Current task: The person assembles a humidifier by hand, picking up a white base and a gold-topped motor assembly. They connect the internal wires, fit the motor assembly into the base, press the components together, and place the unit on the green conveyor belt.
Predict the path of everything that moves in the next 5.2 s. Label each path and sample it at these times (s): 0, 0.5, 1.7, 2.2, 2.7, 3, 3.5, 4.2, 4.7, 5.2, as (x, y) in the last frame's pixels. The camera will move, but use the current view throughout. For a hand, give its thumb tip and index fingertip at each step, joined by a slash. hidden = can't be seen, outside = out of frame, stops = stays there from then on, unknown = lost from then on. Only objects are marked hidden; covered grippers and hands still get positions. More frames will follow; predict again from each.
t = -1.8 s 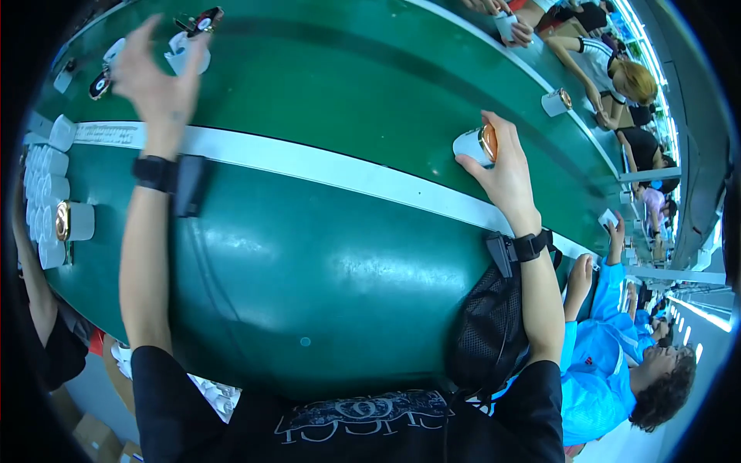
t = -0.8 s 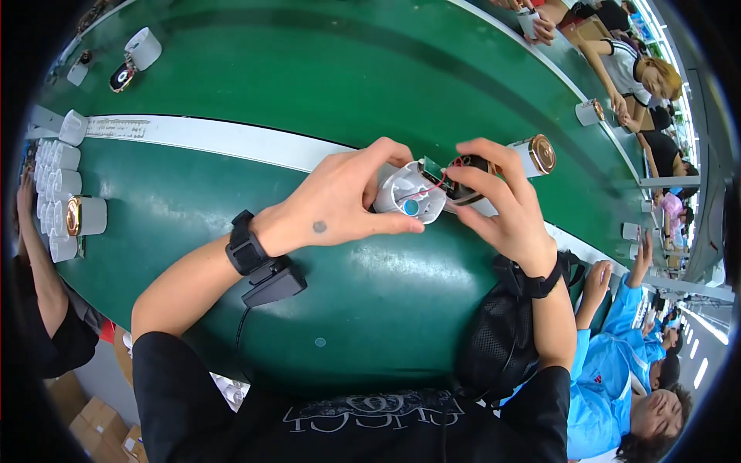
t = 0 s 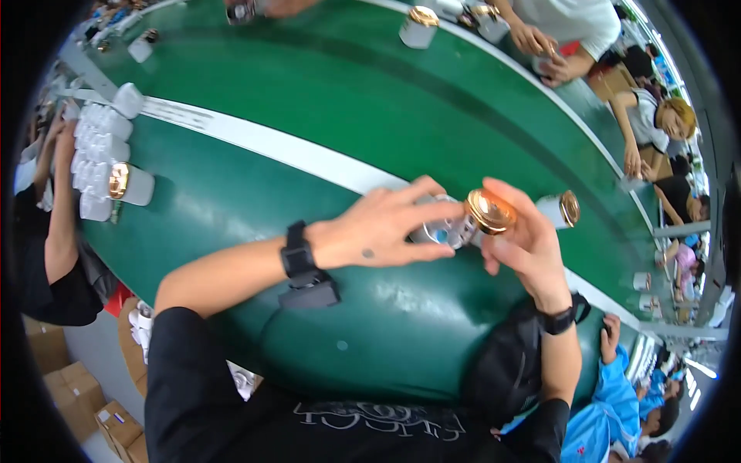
white ribbed humidifier base: (440, 225) (452, 249) (450, 250) (449, 245) (447, 269) (470, 251) (476, 271) (489, 277) (495, 275) (483, 277)
gold-topped motor assembly: (490, 212) (488, 221) (485, 247) (475, 251) (461, 252) (494, 249) (506, 258) (517, 272) (513, 270) (482, 270)
left hand: (444, 257)/(460, 215) (452, 276)/(461, 218) (452, 274)/(457, 243) (444, 269)/(455, 238) (448, 265)/(464, 242) (461, 263)/(470, 246) (452, 289)/(468, 250) (463, 295)/(481, 256) (465, 293)/(480, 256) (450, 290)/(470, 255)
right hand: (501, 224)/(486, 196) (486, 229)/(476, 194) (455, 278)/(481, 209) (450, 281)/(467, 217) (441, 280)/(450, 233) (457, 267)/(479, 217) (496, 278)/(516, 243) (503, 290)/(522, 265) (495, 283)/(519, 260) (457, 282)/(477, 255)

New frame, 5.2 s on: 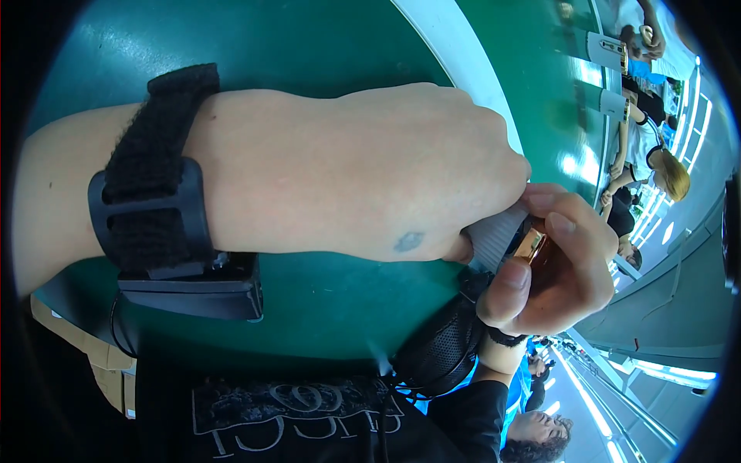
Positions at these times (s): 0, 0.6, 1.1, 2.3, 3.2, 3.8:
white ribbed humidifier base: (496, 235) (531, 230) (541, 227) (527, 218) (510, 197) (526, 196)
gold-topped motor assembly: (531, 245) (572, 237) (591, 210) (604, 242) (613, 203) (634, 206)
left hand: (435, 233)/(486, 186) (489, 217)/(487, 177) (464, 207)/(501, 150) (444, 186)/(478, 135) (409, 162)/(438, 106) (448, 181)/(501, 126)
right hand: (497, 261)/(555, 229) (518, 257)/(560, 191) (576, 242)/(606, 222) (529, 348)/(624, 244) (506, 352)/(638, 203) (539, 326)/(649, 167)

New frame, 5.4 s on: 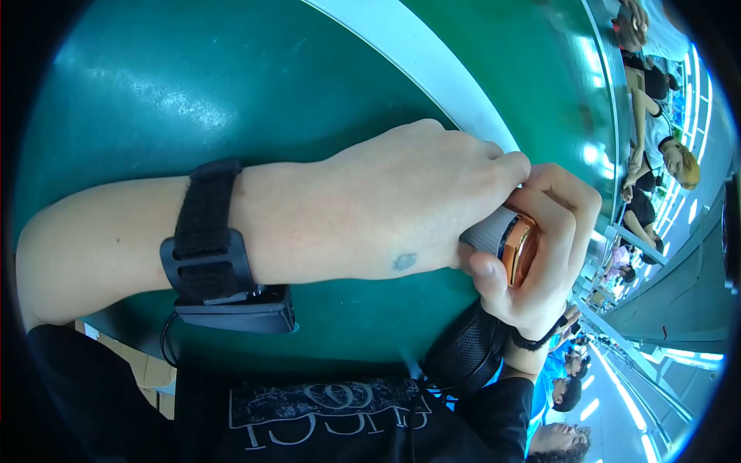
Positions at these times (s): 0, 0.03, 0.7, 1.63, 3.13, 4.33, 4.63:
white ribbed humidifier base: (489, 233) (487, 235) (476, 232) (572, 209) hidden (575, 181) (575, 181)
gold-topped motor assembly: (520, 249) (519, 250) (498, 239) (553, 157) hidden (600, 192) (600, 192)
white ribbed humidifier base: hidden hidden hidden hidden (490, 148) (409, 120) (451, 124)
gold-topped motor assembly: hidden hidden hidden hidden (570, 198) (498, 127) (524, 127)
left hand: (464, 249)/(483, 189) (460, 250)/(482, 191) (490, 250)/(460, 200) unknown
right hand: (454, 262)/(515, 190) (450, 268)/(513, 192) (439, 233)/(482, 181) (612, 165)/(587, 160) (600, 238)/(552, 146) (469, 168)/(485, 112) (467, 161)/(521, 114)

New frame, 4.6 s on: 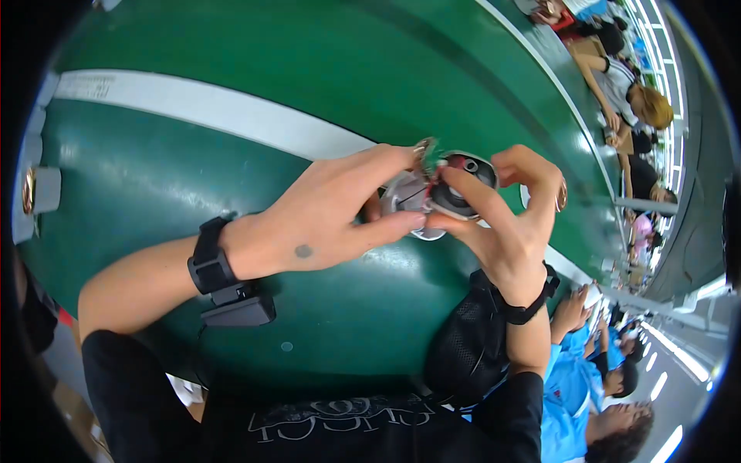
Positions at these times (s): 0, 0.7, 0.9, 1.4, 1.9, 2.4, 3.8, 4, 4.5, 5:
white ribbed humidifier base: (409, 204) (428, 208) (391, 200) (378, 189) (398, 205) (413, 205) (403, 210) (402, 213) (413, 232) (410, 230)
gold-topped motor assembly: (463, 185) (487, 209) (437, 221) (433, 188) (465, 187) (468, 188) (442, 207) (440, 210) (442, 219) (432, 223)
left hand: (409, 221)/(425, 154) (404, 238)/(433, 171) (380, 239)/(409, 170) (367, 224)/(395, 155) (383, 230)/(415, 165) (400, 227)/(434, 163) (391, 223)/(408, 183) (392, 226)/(408, 187) (393, 248)/(414, 195) (382, 246)/(408, 196)
right hand: (430, 226)/(456, 178) (464, 230)/(474, 157) (437, 250)/(427, 187) (421, 202)/(446, 149) (446, 191)/(434, 171) (477, 232)/(476, 145) (395, 249)/(437, 188) (389, 248)/(429, 192) (406, 250)/(434, 197) (402, 245)/(437, 178)

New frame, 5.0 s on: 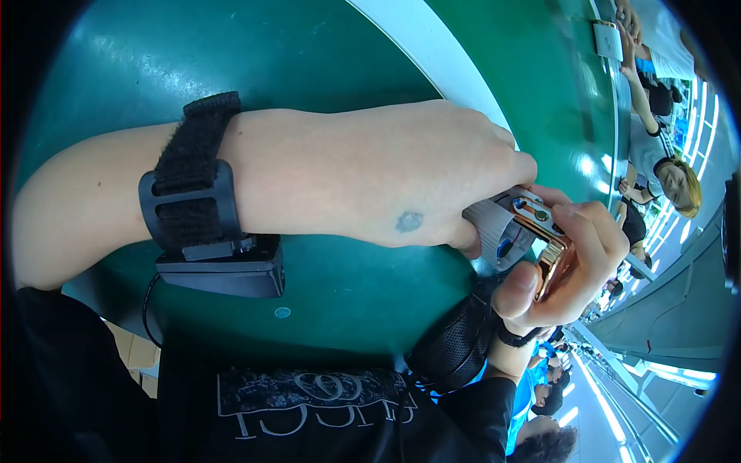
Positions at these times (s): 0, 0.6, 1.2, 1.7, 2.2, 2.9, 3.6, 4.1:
white ribbed humidifier base: (498, 231) (501, 230) (541, 240) (518, 235) (525, 193) (532, 175) (509, 169) (492, 180)
gold-topped motor assembly: (552, 255) (536, 254) (584, 201) (484, 185) (492, 146) (569, 148) (545, 143) (528, 147)
left hand: (458, 236)/(506, 190) (464, 243)/(500, 203) (555, 241)/(532, 166) (511, 280)/(518, 187) (538, 237)/(538, 144) (486, 206)/(558, 111) (467, 188)/(569, 110) (443, 189)/(545, 134)
right hand: (517, 267)/(566, 202) (484, 267)/(537, 200) (571, 228)/(555, 174) (576, 164)/(492, 154) (574, 236)/(529, 149) (478, 225)/(576, 144) (458, 209)/(569, 152) (453, 214)/(553, 148)

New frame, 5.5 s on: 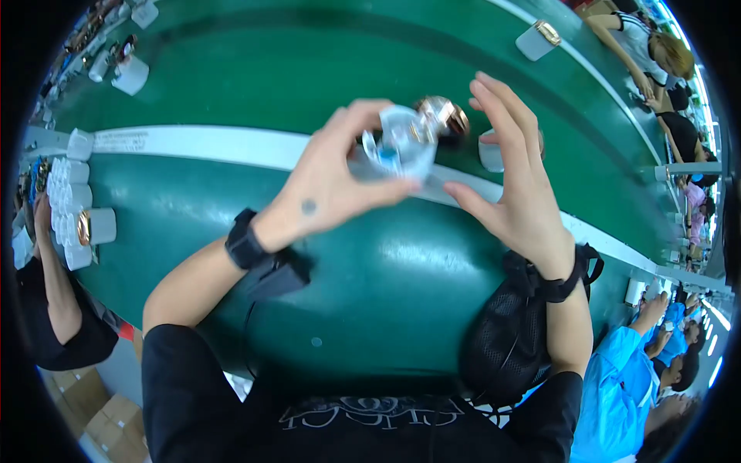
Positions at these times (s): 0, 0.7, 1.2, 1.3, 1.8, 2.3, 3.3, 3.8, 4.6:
white ribbed humidifier base: (401, 144) (408, 195) (404, 189) (404, 185) (411, 193) (399, 213) (424, 216) stops
gold-topped motor assembly: (443, 119) (437, 186) (444, 177) (445, 178) (440, 176) (438, 200) (459, 198) (472, 199) (407, 182)
left hand: (402, 166)/(381, 101) (437, 223)/(452, 184) (447, 206)/(453, 172) (444, 211)/(453, 164) (455, 230)/(445, 167) (441, 242)/(441, 186) (451, 251)/(465, 201) (447, 257)/(456, 210) (464, 245)/(458, 184)
right hand: (449, 187)/(463, 120) (495, 194)/(484, 154) (478, 190)/(503, 145) (478, 187)/(505, 143) (476, 193)/(506, 142) (509, 166)/(495, 165) (508, 215)/(507, 182) (506, 193)/(518, 180) (471, 195)/(483, 151)

